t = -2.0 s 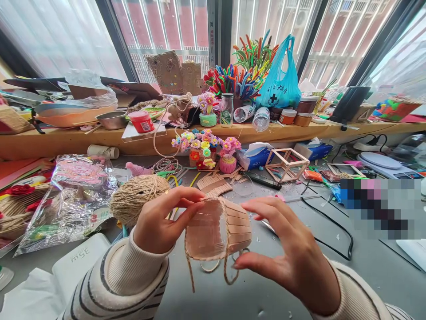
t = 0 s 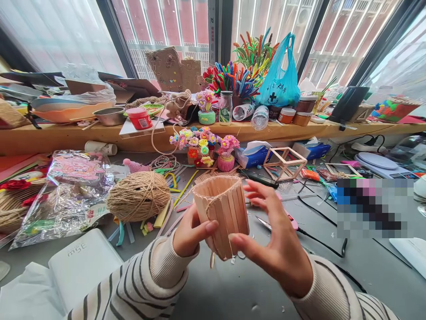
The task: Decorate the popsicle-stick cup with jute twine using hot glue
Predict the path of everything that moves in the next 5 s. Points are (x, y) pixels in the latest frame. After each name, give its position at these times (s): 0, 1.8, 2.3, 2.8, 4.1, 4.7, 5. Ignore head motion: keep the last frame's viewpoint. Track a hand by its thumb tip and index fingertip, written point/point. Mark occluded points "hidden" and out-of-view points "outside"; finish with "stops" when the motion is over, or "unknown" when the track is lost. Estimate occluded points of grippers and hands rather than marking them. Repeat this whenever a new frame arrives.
popsicle-stick cup with jute twine trim: (222, 216) hidden (238, 257) hidden (235, 249) (230, 224) (228, 214)
right hand: (229, 236)/(247, 185) (261, 291)/(242, 216) (253, 276)/(244, 211) (253, 270)/(247, 205) (253, 255)/(247, 206) (253, 246)/(248, 205) (264, 225)/(257, 185)

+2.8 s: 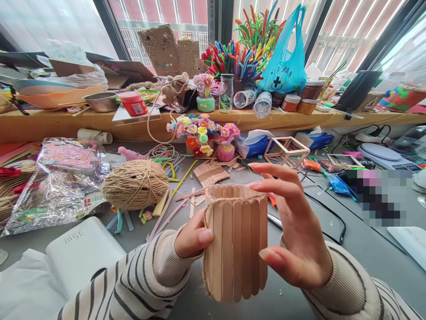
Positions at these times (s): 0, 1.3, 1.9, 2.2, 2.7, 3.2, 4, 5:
popsicle-stick cup with jute twine trim: hidden (234, 237) (230, 213) (228, 203) stops
right hand: (254, 259)/(248, 192) (253, 243)/(248, 194) (254, 234)/(249, 192) (266, 213)/(259, 171) (252, 214)/(249, 173) (251, 216)/(248, 174) (249, 214)/(247, 175) (247, 213)/(245, 175)

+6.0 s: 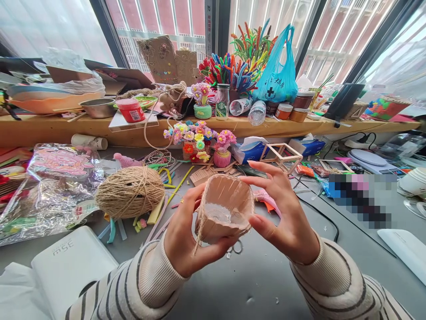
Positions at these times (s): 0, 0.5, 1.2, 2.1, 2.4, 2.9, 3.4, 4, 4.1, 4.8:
popsicle-stick cup with jute twine trim: (225, 209) (224, 226) (225, 227) (224, 207) (228, 240) (226, 265) (219, 225) (190, 188) (186, 187) (200, 211)
left hand: (231, 231)/(214, 184) (217, 224)/(230, 200) (220, 223)/(231, 199) (217, 227)/(211, 185) (183, 253)/(202, 175) (198, 304)/(214, 192) (191, 232)/(199, 175) (177, 208)/(160, 159) (172, 204)/(154, 156) (210, 223)/(196, 177)
right hand: (245, 217)/(241, 180) (255, 246)/(240, 182) (253, 242)/(241, 188) (236, 230)/(227, 182) (263, 271)/(215, 210) (281, 300)/(211, 240) (263, 235)/(215, 222) (267, 184)/(263, 186) (267, 188)/(263, 186) (261, 214)/(257, 195)

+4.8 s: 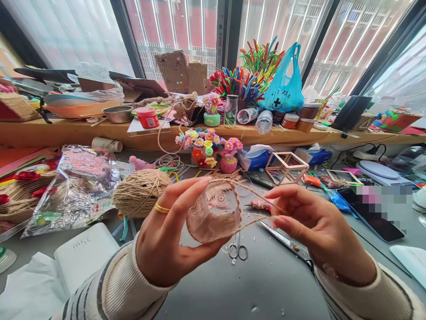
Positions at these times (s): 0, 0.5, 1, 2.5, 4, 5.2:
popsicle-stick cup with jute twine trim: (214, 212) (222, 218) (221, 218) (211, 207) (213, 210) (213, 206)
left hand: (221, 224)/(213, 181) (227, 229)/(222, 191) (230, 229)/(221, 192) (220, 216)/(203, 181) (224, 219)/(203, 177) (221, 216)/(207, 182)
right hand: (269, 219)/(265, 200) (278, 222)/(268, 204) (269, 232)/(253, 214) (249, 239)/(238, 216) (250, 243)/(238, 206) (240, 246)/(242, 213)

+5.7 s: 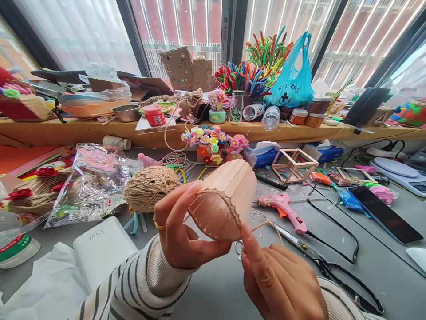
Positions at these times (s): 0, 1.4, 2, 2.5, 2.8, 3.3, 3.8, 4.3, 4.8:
popsicle-stick cup with jute twine trim: (223, 201) (216, 202) (217, 205) (231, 224) (237, 234) (237, 237) (233, 228) (226, 215) (226, 213)
left hand: (230, 220)/(200, 183) (226, 219)/(208, 167) (226, 223)/(211, 167) (243, 242)/(235, 189) (250, 254)/(247, 203) (251, 247)/(254, 224) (241, 239)/(246, 201) (236, 223)/(232, 185) (236, 223)/(234, 184)
right hand: (244, 257)/(250, 227) (272, 206)/(270, 184) (282, 199)/(272, 190) (269, 208)/(264, 192) (274, 217)/(264, 205) (277, 221)/(262, 211) (279, 213)/(268, 201) (283, 215)/(269, 210) (278, 225)/(260, 210)

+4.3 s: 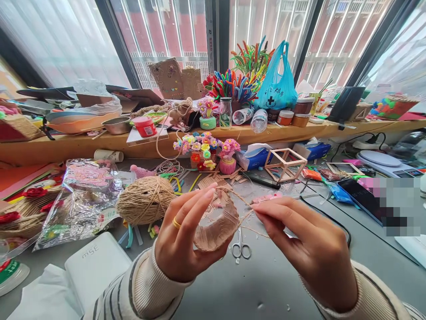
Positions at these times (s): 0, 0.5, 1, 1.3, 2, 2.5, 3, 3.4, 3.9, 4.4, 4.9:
popsicle-stick cup with jute twine trim: (216, 220) (215, 219) (218, 220) (218, 221) (217, 216) (218, 225) (224, 236) (226, 249) (225, 248) (208, 230) (212, 239)
left hand: (227, 227)/(217, 191) (228, 227)/(219, 191) (229, 229)/(219, 193) (230, 231)/(219, 195) (229, 226)/(212, 189) (228, 230)/(213, 186) (228, 235)/(222, 190) (229, 239)/(228, 197) (229, 235)/(227, 196) (221, 236)/(207, 207) (218, 276)/(200, 207)
right hand: (268, 215)/(255, 212) (265, 225)/(247, 213) (261, 229)/(247, 219) (259, 230)/(245, 218) (249, 228)/(242, 215) (253, 225)/(241, 218) (243, 227)/(247, 230) (238, 237)/(246, 235) (238, 233)/(246, 231) (228, 220)/(231, 227) (231, 216)/(227, 221)

